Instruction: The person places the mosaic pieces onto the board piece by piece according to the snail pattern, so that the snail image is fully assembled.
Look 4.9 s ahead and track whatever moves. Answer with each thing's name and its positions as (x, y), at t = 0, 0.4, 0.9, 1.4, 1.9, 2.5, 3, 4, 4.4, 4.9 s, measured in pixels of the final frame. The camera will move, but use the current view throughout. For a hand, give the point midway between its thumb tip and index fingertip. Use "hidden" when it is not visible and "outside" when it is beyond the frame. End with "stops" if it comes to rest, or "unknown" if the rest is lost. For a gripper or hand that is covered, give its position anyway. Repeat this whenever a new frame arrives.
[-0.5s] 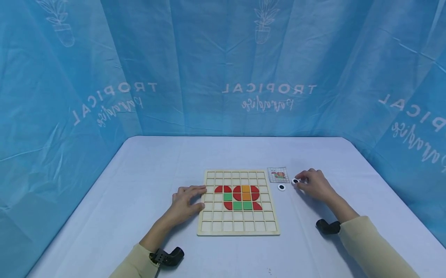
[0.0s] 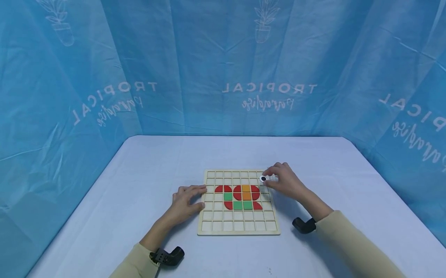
white round eye piece with black pupil: (263, 178) (234, 180) (228, 178) (228, 180) (228, 181) (228, 181) (228, 181) (228, 181) (228, 181) hidden
white round eye piece with black pupil: (282, 186) (282, 186) (282, 186) (282, 186) (282, 186) (282, 187) (282, 187) (272, 183) (244, 183) (221, 178)
right hand: (258, 179) (229, 181) (222, 179) (223, 180) (228, 177) (271, 181) (277, 185) (267, 185) (237, 183) (215, 179)

